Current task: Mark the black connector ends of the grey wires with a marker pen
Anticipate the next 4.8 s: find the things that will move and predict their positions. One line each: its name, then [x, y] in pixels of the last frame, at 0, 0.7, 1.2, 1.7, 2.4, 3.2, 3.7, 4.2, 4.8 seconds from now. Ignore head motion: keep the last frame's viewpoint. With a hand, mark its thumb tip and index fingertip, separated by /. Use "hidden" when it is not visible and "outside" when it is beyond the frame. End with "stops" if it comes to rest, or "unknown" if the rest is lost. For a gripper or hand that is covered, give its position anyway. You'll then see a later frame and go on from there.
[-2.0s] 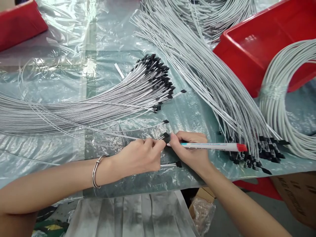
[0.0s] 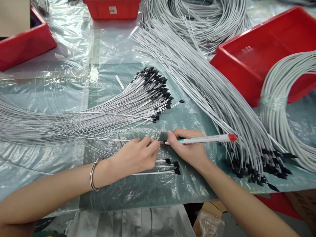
white marker pen with red end: [201, 140] [227, 128] [239, 130] [228, 133] [197, 143] [200, 140] [199, 141] [199, 140] [224, 134]
small bunch of grey wires with black connectors: [159, 142] [163, 174] stops
small bunch of grey wires with black connectors: hidden [145, 118] [151, 123] [157, 144] [155, 141] [156, 140] [155, 141] [155, 140] [163, 171]
left hand: [152, 149]/[152, 147] [143, 125]/[139, 119] [144, 124]/[149, 123] [157, 147]/[151, 152] [153, 143]/[150, 151] [154, 143]/[151, 151] [152, 143]/[150, 151] [153, 144]/[150, 151] [164, 177]/[154, 183]
right hand: [168, 133]/[176, 148] [191, 118]/[189, 134] [202, 115]/[201, 133] [192, 120]/[189, 136] [165, 134]/[175, 147] [167, 132]/[173, 146] [168, 131]/[174, 145] [168, 131]/[175, 145] [192, 120]/[191, 137]

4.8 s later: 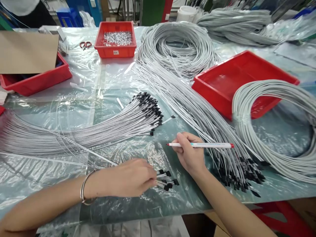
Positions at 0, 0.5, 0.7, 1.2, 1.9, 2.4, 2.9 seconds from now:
white marker pen with red end: [200, 145] [205, 145] [216, 145] [273, 163] [212, 146] [183, 151] [179, 152]
small bunch of grey wires with black connectors: [160, 184] [152, 186] stops
small bunch of grey wires with black connectors: hidden [145, 128] [146, 127] [150, 138] [152, 145] [151, 141] [148, 137]
left hand: [157, 183]/[149, 190] [138, 135]/[133, 134] [137, 132]/[135, 132] [145, 140]/[142, 147] [151, 145]/[142, 157] [151, 143]/[143, 153] [147, 139]/[140, 147]
right hand: [176, 134]/[178, 148] [181, 132]/[178, 145] [193, 130]/[187, 142] [270, 130]/[233, 132] [188, 113]/[169, 116] [159, 136]/[164, 147] [152, 143]/[158, 152]

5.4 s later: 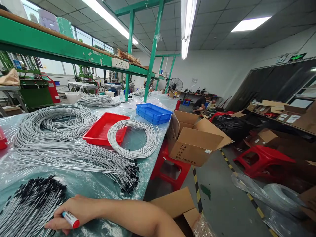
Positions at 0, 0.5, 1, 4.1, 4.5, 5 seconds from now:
white marker pen with red end: [70, 219] [71, 220] [73, 222] [77, 212] [90, 201] [81, 216]

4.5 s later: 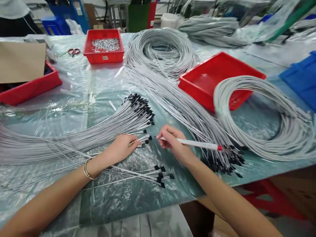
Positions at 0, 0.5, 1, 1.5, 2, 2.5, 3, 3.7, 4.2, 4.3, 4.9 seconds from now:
white marker pen with red end: [190, 143] [169, 144] [169, 144] [169, 144] [174, 141] stops
right hand: [161, 131]/[160, 138] [146, 139]/[154, 149] [146, 141]/[154, 149] [146, 140]/[153, 149] [151, 136]/[156, 146] [149, 137]/[156, 146] [151, 135]/[158, 145] stops

